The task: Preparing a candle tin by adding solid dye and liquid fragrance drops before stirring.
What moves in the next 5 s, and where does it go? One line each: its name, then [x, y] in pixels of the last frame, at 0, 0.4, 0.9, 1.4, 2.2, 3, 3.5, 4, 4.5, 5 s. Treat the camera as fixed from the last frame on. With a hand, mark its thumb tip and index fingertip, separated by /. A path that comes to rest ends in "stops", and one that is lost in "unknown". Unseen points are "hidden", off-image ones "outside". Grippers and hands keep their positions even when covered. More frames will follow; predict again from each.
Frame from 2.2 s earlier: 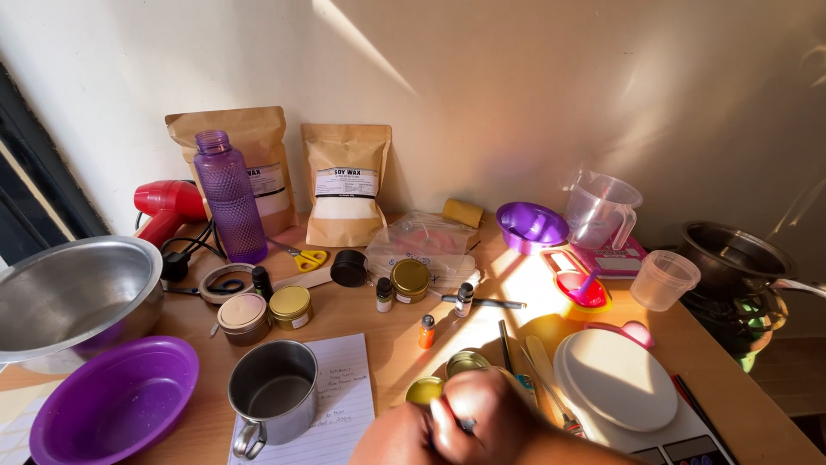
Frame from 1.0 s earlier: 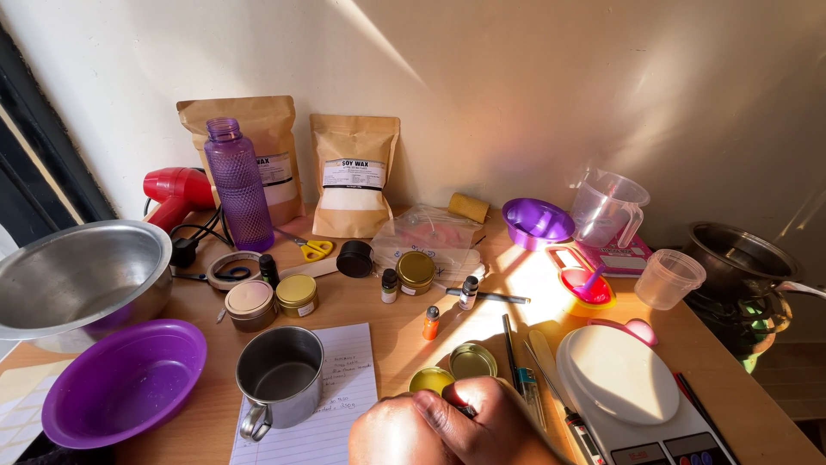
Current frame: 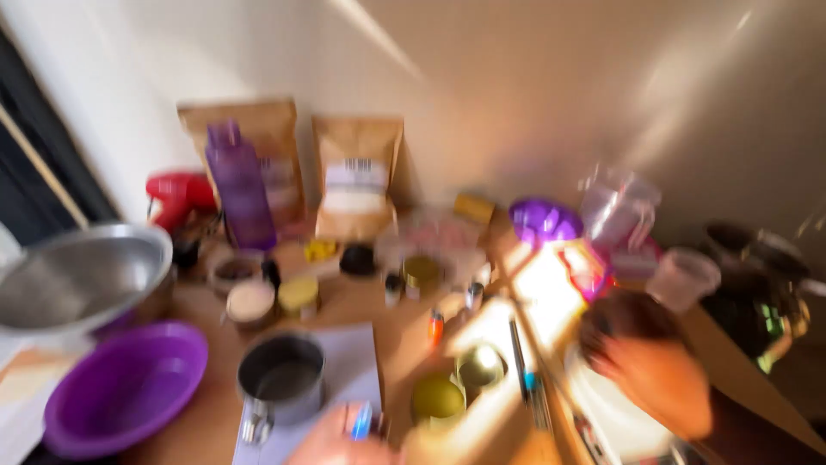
small blue dropper bottle: [363, 420] [383, 398] [381, 386] [400, 368] [446, 348] [451, 360] [501, 317] [433, 362] [462, 352] [484, 425]
small dark bottle cap: hidden [479, 368] [441, 362] hidden hidden hidden hidden hidden hidden [483, 346]
left hand: [410, 424]/[387, 410] [421, 408]/[398, 410] [397, 394]/[401, 370] [421, 383]/[414, 358] [371, 348]/[401, 339] [365, 346]/[412, 359] [365, 348]/[407, 363] [422, 368]/[425, 351] [396, 352]/[404, 363] [376, 344]/[397, 367]
right hand: [657, 327]/[625, 335] [485, 342]/[468, 368] [442, 371]/[428, 347] [438, 343]/[428, 357] [461, 332]/[445, 332] [457, 346]/[450, 340] [507, 313]/[492, 305] [455, 355]/[454, 345] [461, 372]/[460, 345] [481, 440]/[478, 422]

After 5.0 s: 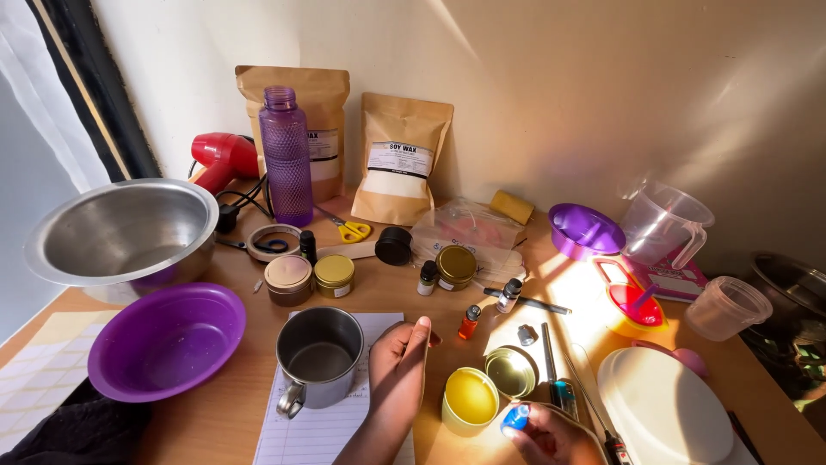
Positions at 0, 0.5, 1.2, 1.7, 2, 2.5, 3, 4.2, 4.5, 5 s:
small blue dropper bottle: [516, 417] [514, 419] [521, 420] [521, 412] [532, 411] [518, 421] stops
open gold tin of melted wax: [470, 400] [470, 400] [470, 400] [470, 400] [467, 398] [468, 399] [467, 399] [473, 384] [474, 394] [473, 403]
left hand: [423, 320]/[440, 346] [413, 317]/[432, 349] [411, 320]/[431, 351] [435, 330]/[447, 354] [487, 434]/[490, 361] [485, 442]/[489, 376] [479, 446]/[488, 371] [489, 428]/[485, 360] [486, 434]/[487, 372] [476, 394]/[473, 347]
right hand: [512, 431]/[509, 414] [511, 426]/[507, 412] [518, 427]/[520, 426] [519, 427]/[530, 435] [526, 422]/[523, 411] [518, 429]/[522, 432] [508, 432]/[512, 436] [507, 433]/[510, 431] [512, 429]/[513, 422] [517, 424]/[519, 409]

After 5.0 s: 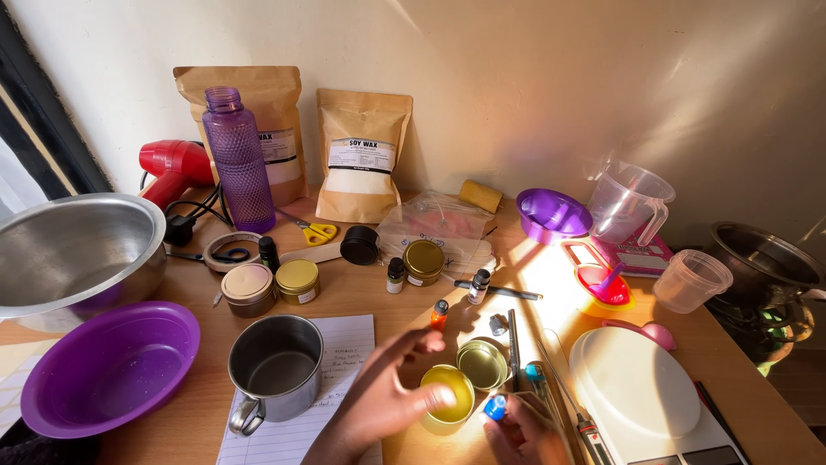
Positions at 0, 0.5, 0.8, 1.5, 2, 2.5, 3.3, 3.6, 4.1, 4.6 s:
small blue dropper bottle: [496, 407] [500, 408] [505, 407] [505, 408] [531, 404] [462, 333] [475, 344] [478, 340] [468, 335] [462, 328]
left hand: [443, 391]/[440, 342] [355, 316]/[395, 340] [359, 317]/[399, 345] [359, 316]/[398, 347] [360, 317]/[398, 351] [383, 323]/[409, 353] [382, 323]/[409, 356] [390, 323]/[412, 353] [485, 330]/[486, 331] [471, 342]/[475, 335]
right hand: [492, 416]/[494, 400] [493, 418]/[493, 403] [492, 419]/[491, 404] [497, 419]/[503, 396] [516, 417]/[523, 385] [473, 329]/[459, 315] [483, 340]/[470, 327] [486, 331]/[465, 317] [478, 338]/[459, 317] [457, 341]/[447, 333]

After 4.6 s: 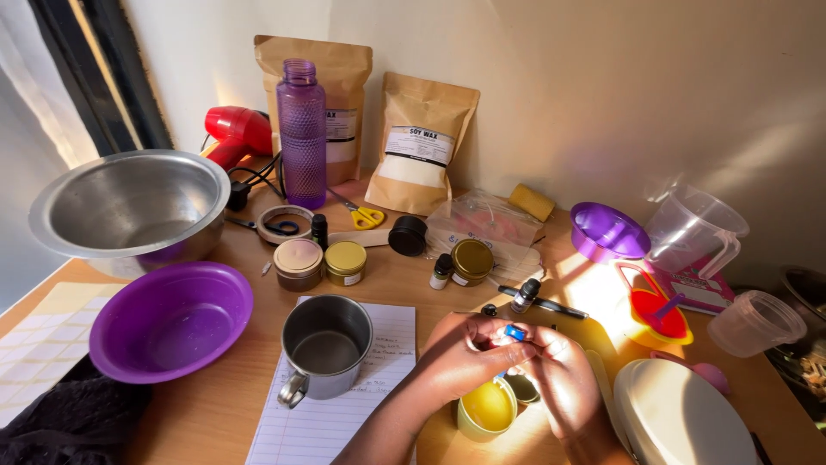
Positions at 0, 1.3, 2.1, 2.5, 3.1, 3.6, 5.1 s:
small blue dropper bottle: [514, 335] [530, 331] [530, 342] [538, 358] [535, 352] [533, 329] [521, 332]
left hand: [527, 352]/[529, 345] [530, 358]/[531, 321] [538, 347]/[541, 333] [548, 365]/[548, 356] [548, 359]/[550, 345] [524, 331]/[525, 332] [517, 331]/[521, 315]
right hand: [504, 347]/[494, 337] [548, 321]/[525, 317] [542, 334]/[517, 337] [549, 337]/[530, 337] [548, 334]/[528, 336] [551, 326]/[527, 315] [543, 324]/[510, 324]

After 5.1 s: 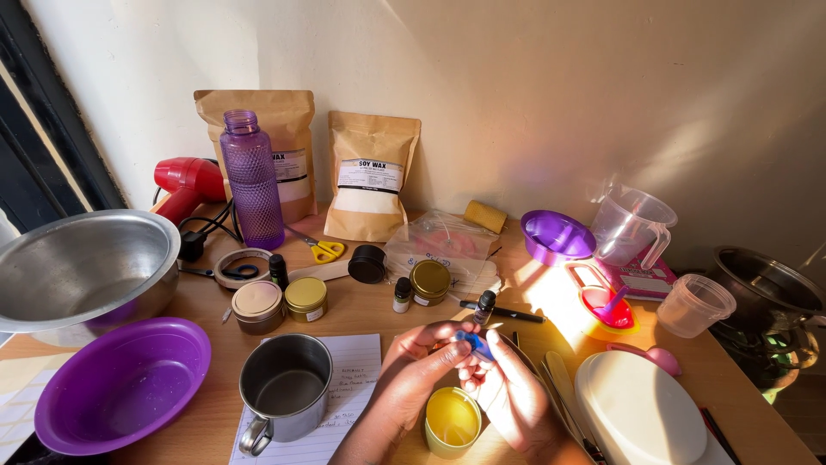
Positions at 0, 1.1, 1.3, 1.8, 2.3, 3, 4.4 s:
small blue dropper bottle: [475, 345] [424, 346] [426, 347] [421, 363] [433, 362] [435, 367] [447, 376]
small tan cylindrical packet: [485, 217] [484, 209] [482, 210] [476, 193] [464, 314] [455, 334] [464, 340]
left hand: [468, 345]/[472, 329] [452, 340]/[453, 338] [456, 342]/[455, 340] [463, 343]/[442, 367] [471, 356]/[439, 297] [454, 353]/[452, 309] [462, 358]/[467, 314]
right hand: [497, 334]/[467, 338] [498, 225]/[495, 228] [495, 217]/[496, 220] [485, 207]/[484, 202] [479, 346]/[474, 339] [477, 346]/[470, 344] [480, 363]/[475, 355]

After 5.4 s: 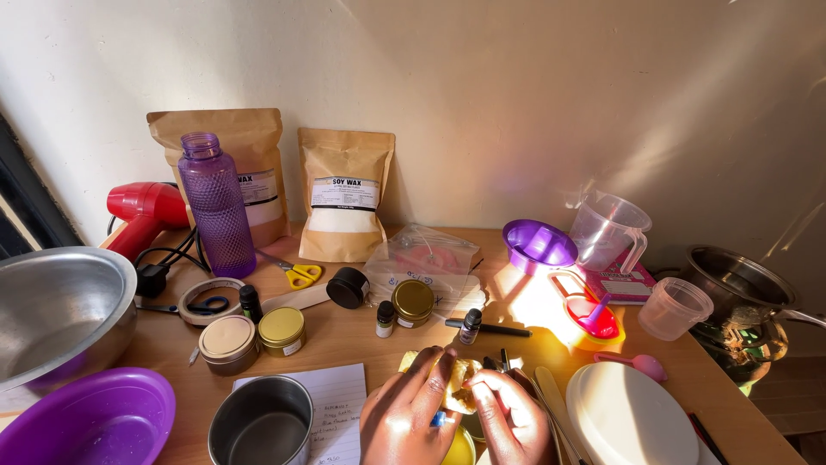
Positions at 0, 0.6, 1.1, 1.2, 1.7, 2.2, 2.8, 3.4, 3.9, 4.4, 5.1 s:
small blue dropper bottle: [438, 418] [441, 418] [444, 422] [445, 420] [444, 421] [454, 432] [446, 422] [441, 419] [428, 381] [421, 365] [407, 363]
small tan cylindrical packet: [448, 381] [443, 376] [447, 378] [448, 378] [451, 379] [456, 381] [467, 387] [471, 386] [521, 279] [518, 284] [511, 293]
small thin pin: hidden hidden hidden hidden hidden [475, 416] [510, 406] hidden hidden hidden [430, 358]
left hand: [450, 398]/[451, 350] [439, 421]/[457, 354] [444, 410]/[462, 356] [447, 408]/[461, 354] [442, 412]/[460, 355] [457, 413]/[477, 370] [460, 402]/[459, 349] [466, 368]/[474, 362] [436, 391]/[434, 355] [437, 364]/[435, 338] [421, 361]/[417, 345]
right hand: [480, 388]/[467, 386] [476, 390]/[472, 393] [483, 402]/[471, 386] [483, 406]/[471, 389] [479, 414]/[470, 409] [481, 421]/[481, 424] [509, 415]/[505, 408] [464, 415]/[473, 362] [507, 281]/[520, 274] [520, 293]/[514, 274] [443, 361]/[436, 355]

